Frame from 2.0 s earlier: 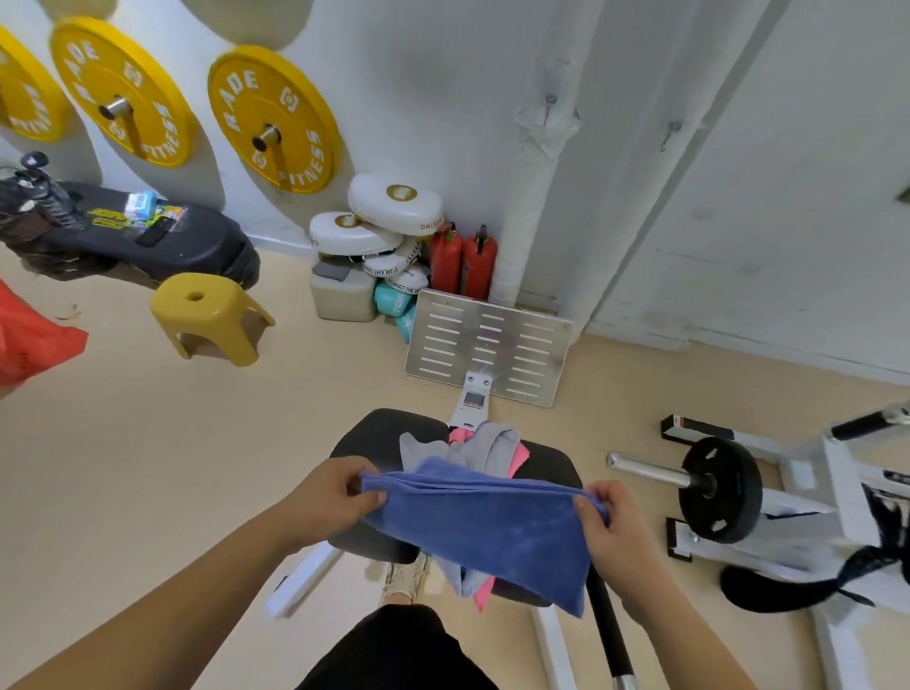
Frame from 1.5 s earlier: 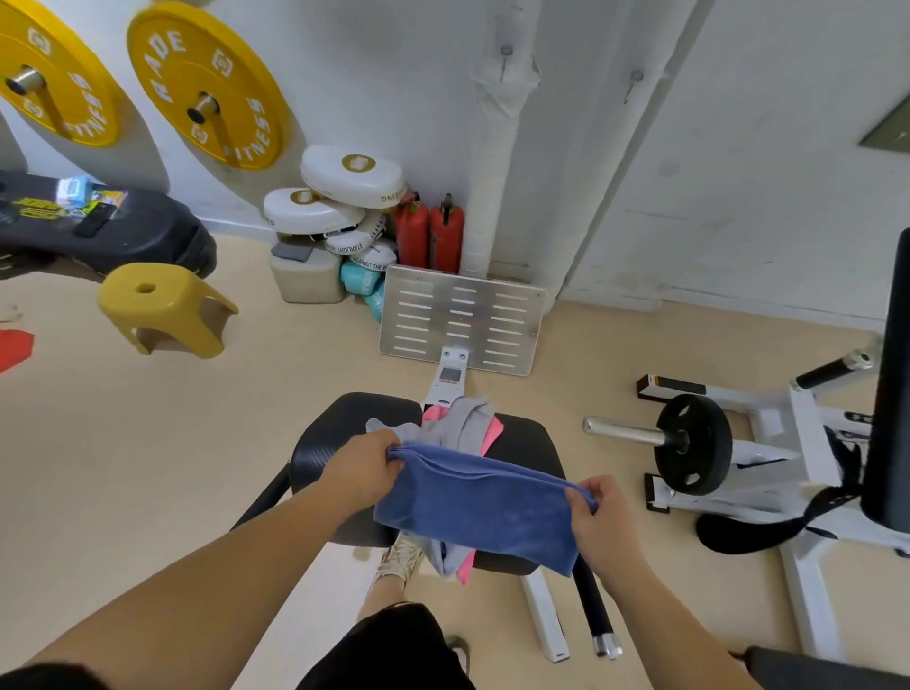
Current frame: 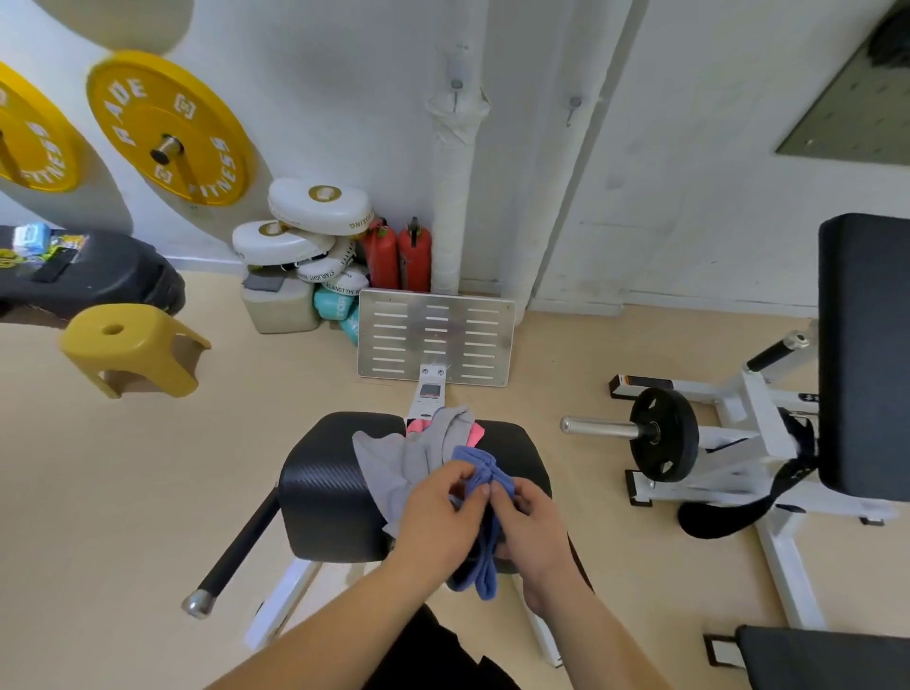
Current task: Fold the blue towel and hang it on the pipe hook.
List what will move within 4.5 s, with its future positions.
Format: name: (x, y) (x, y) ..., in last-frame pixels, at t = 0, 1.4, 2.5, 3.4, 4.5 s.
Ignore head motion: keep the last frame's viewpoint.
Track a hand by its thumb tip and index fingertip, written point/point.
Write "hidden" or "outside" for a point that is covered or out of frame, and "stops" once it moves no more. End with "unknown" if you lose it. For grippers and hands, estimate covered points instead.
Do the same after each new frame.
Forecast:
blue towel: (483, 515) (312, 605) outside outside outside
left hand: (485, 482)/(490, 479) (263, 608)/(274, 592) outside outside outside
right hand: (492, 488)/(484, 496) (311, 603)/(318, 569) outside outside outside

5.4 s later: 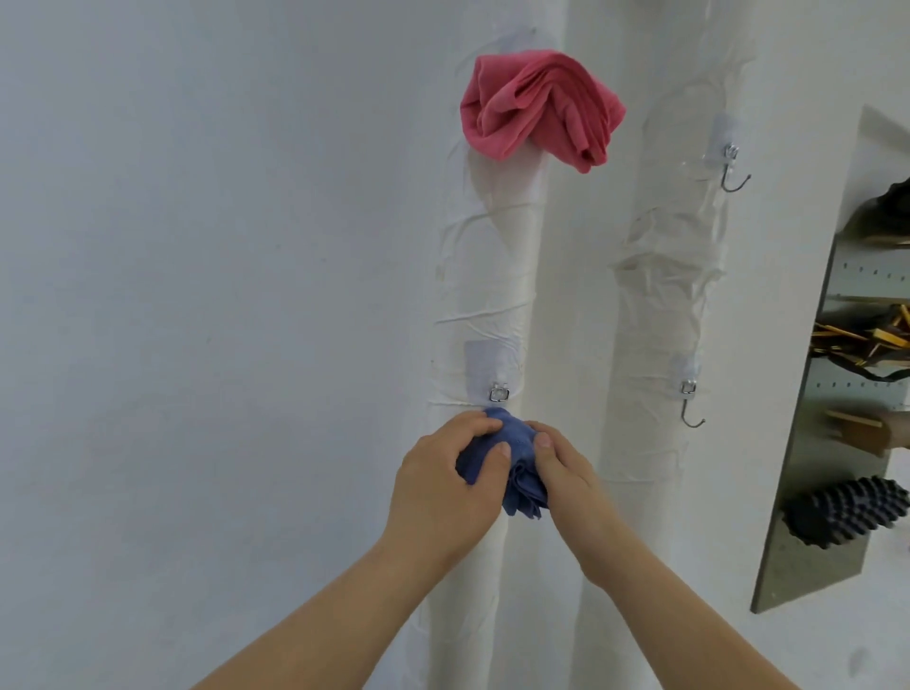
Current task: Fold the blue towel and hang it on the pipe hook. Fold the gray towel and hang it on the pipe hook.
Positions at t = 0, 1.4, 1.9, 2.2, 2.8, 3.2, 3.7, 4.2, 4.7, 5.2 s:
left hand: (501, 445)/(503, 421) (510, 409)/(508, 396) (456, 488)/(460, 476) outside unknown
right hand: (536, 436)/(502, 440) (547, 411)/(527, 417) (617, 468)/(606, 453) outside unknown

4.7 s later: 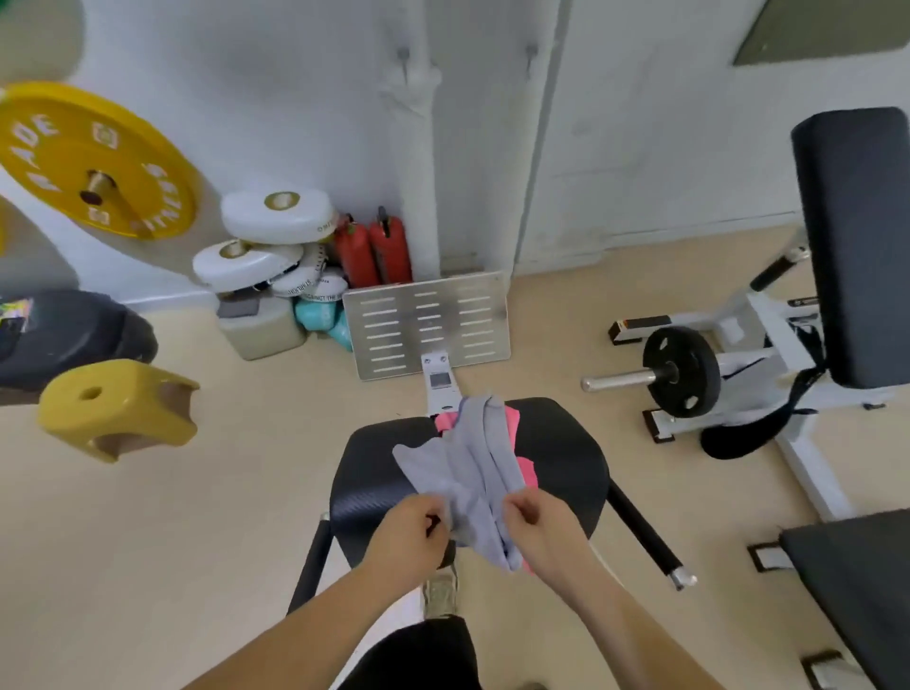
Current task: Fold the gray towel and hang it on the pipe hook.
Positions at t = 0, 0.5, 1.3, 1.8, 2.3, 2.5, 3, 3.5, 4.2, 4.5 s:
gray towel: (473, 477) (479, 474) (569, 454) (649, 441) (613, 451) (616, 437) (557, 455) (488, 406) (506, 451) (486, 453)
left hand: (438, 525)/(444, 535) (440, 477)/(441, 481) (597, 421)/(623, 419) (763, 473)/(714, 446) (613, 460)/(593, 451) (741, 434)/(750, 430) (543, 466)/(510, 479) (439, 365)/(440, 375) (486, 406)/(505, 391) (505, 411)/(515, 391)
right hand: (516, 517)/(515, 536) (469, 479)/(463, 471) (693, 458)/(684, 466) (832, 388)/(826, 429) (904, 361)/(887, 357) (753, 425)/(769, 429) (692, 302)/(699, 307) (543, 335)/(542, 340) (504, 388)/(494, 389) (497, 398)/(485, 422)

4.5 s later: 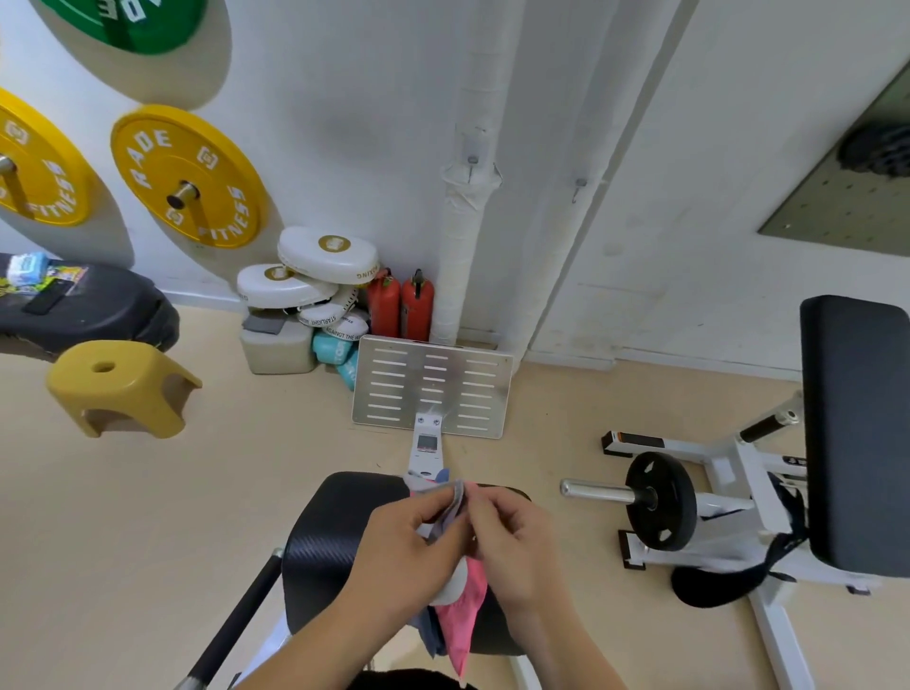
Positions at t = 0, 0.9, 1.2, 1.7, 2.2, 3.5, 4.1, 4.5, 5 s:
gray towel: (449, 534) (434, 535) (426, 480) (450, 426) (441, 389) (405, 544) (404, 542) (355, 535) (373, 559)
left hand: (471, 506)/(485, 489) (378, 390)/(401, 397) (381, 386)/(402, 397) (367, 355)/(385, 362) (335, 349)/(353, 346) (315, 506)/(320, 512) (335, 521)/(332, 507) (280, 495)/(276, 502) (306, 508)/(297, 506)
right hand: (467, 490)/(451, 509) (495, 560)/(506, 509) (523, 511)/(538, 515) (548, 450)/(552, 436) (538, 414)/(547, 392) (467, 516)/(472, 519) (473, 524)/(483, 521) (424, 520)/(426, 519) (454, 562)/(457, 557)

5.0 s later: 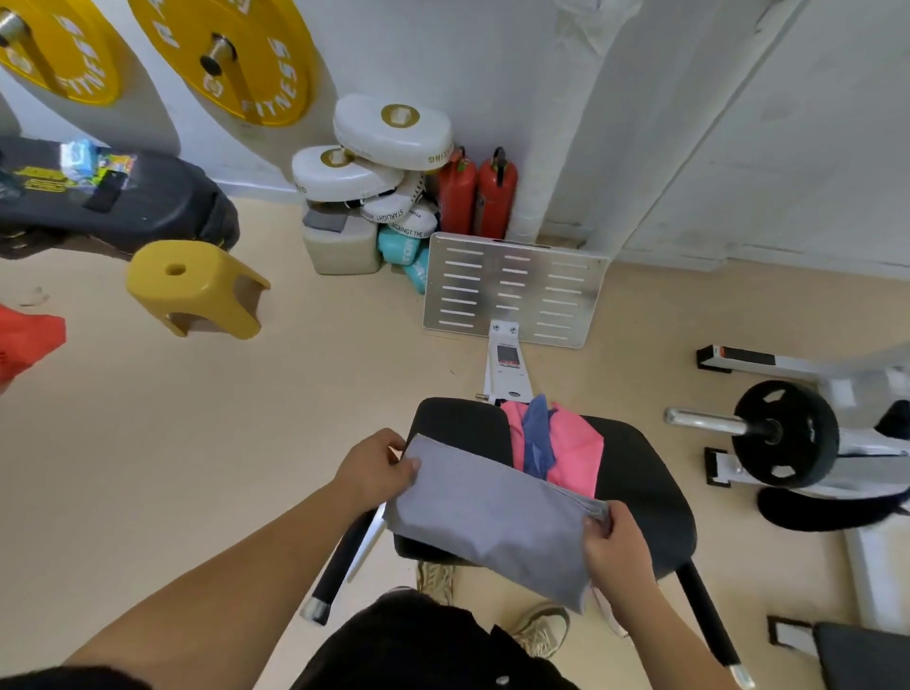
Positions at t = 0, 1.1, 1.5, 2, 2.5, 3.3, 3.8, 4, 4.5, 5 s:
gray towel: (493, 518) (480, 520) (434, 498) (445, 487) (452, 528) outside outside outside outside outside
left hand: (415, 458)/(404, 452) (394, 501)/(383, 502) (391, 456)/(387, 470) (478, 503)/(478, 486) (432, 525)/(416, 510) outside outside outside outside outside
right hand: (585, 528)/(588, 523) (577, 508)/(574, 519) (498, 483)/(485, 474) (493, 518)/(476, 494) (515, 560)/(514, 539) outside outside outside outside outside

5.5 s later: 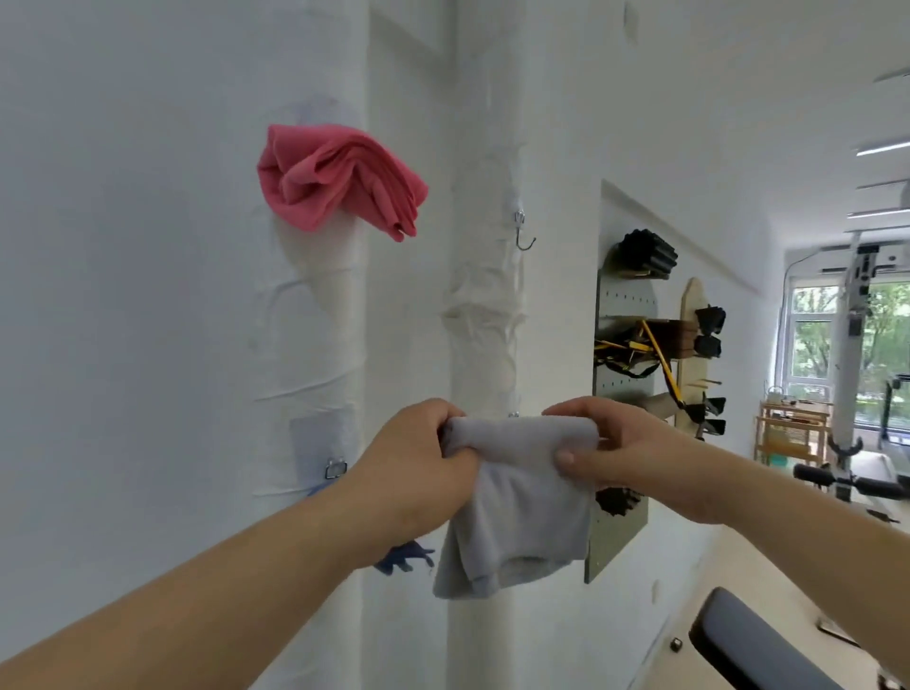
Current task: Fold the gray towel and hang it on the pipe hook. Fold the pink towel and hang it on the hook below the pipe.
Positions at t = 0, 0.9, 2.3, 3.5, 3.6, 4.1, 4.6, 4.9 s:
gray towel: (516, 501) (586, 487) (550, 459) (550, 452) (552, 449) (544, 447) hidden hidden
left hand: (469, 445)/(484, 443) (532, 468)/(554, 468) (532, 440)/(535, 443) (529, 426)/(533, 438) (532, 425)/(532, 434) (574, 517)/(575, 479) outside unknown
right hand: (557, 458)/(544, 427) (617, 465)/(602, 478) (533, 426)/(529, 447) (536, 418)/(527, 428) (535, 411)/(533, 406) (597, 473)/(594, 459) outside unknown

